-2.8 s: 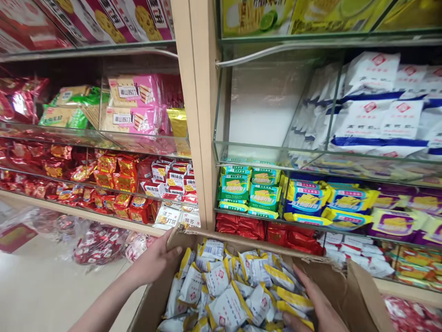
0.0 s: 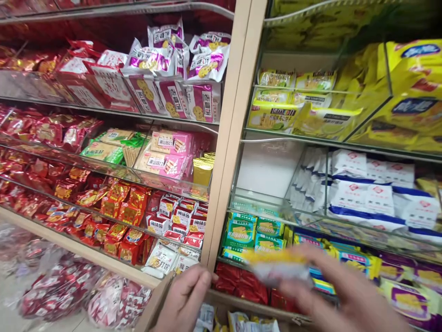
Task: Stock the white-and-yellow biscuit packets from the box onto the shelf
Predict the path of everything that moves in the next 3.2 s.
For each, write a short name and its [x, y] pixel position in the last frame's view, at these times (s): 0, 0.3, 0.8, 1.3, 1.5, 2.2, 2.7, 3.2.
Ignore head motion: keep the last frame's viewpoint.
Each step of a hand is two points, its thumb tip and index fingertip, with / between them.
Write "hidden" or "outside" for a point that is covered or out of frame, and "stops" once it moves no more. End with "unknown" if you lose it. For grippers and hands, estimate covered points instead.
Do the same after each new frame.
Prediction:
white-and-yellow biscuit packet: [278, 267] [254, 174] [247, 181] stops
left hand: [209, 274]/[216, 287] [196, 268]/[189, 287] [199, 278]/[191, 295] [199, 280]/[190, 298] stops
right hand: [279, 282]/[272, 256] [251, 178]/[258, 174] [243, 185]/[251, 189] [237, 179]/[249, 191] [237, 185]/[252, 192] [239, 185]/[254, 194] [240, 182]/[249, 189] [243, 181]/[249, 188]

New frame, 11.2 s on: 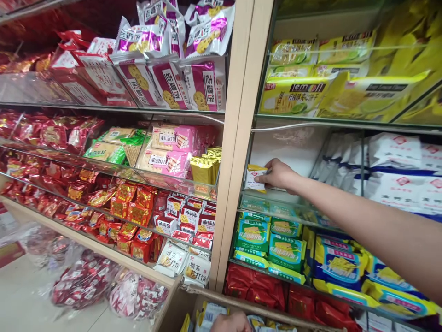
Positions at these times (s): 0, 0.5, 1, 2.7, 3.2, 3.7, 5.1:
white-and-yellow biscuit packet: hidden hidden hidden outside outside outside [257, 180]
right hand: [253, 181]/[264, 168] [249, 176]/[263, 167] [249, 182]/[266, 165] outside unknown

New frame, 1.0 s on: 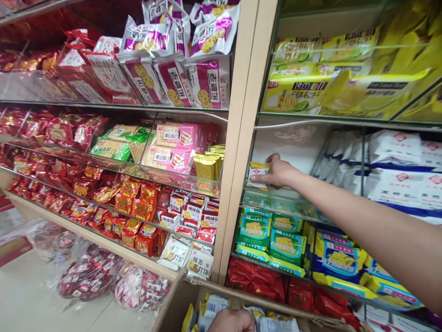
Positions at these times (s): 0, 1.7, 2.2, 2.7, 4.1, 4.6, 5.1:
white-and-yellow biscuit packet: hidden [272, 322] outside [270, 327] [258, 176] stops
right hand: [250, 178]/[267, 162] [291, 319]/[290, 324] unknown

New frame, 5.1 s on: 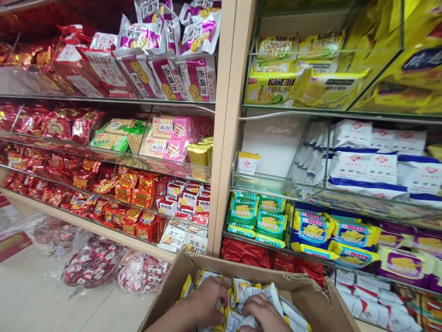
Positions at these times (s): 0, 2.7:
left hand: [221, 328]/[229, 311] [243, 289]/[240, 301]

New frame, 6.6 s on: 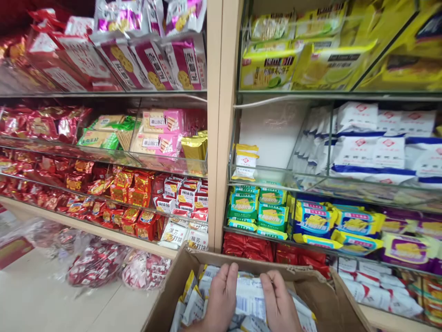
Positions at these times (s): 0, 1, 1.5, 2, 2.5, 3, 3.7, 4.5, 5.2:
white-and-yellow biscuit packet: [249, 297] [252, 294] [251, 286] [284, 150] [247, 163] [242, 164] [244, 160] stops
white-and-yellow biscuit packet: hidden hidden hidden hidden hidden hidden [248, 319] [255, 309] [251, 294]
left hand: [236, 265]/[237, 282] [250, 297]/[247, 271] [250, 283]/[237, 253] [242, 278]/[239, 264] [246, 295]/[246, 278] [248, 304]/[251, 294] outside/[249, 314] [250, 284]/[250, 290] [242, 274]/[241, 287]
right hand: [264, 277]/[262, 287] [268, 302]/[264, 301] [257, 286]/[260, 278] [288, 164]/[293, 138] [245, 181]/[241, 150] [234, 174]/[238, 147] [256, 328]/[246, 308] [258, 289]/[264, 304] [263, 282]/[259, 297]

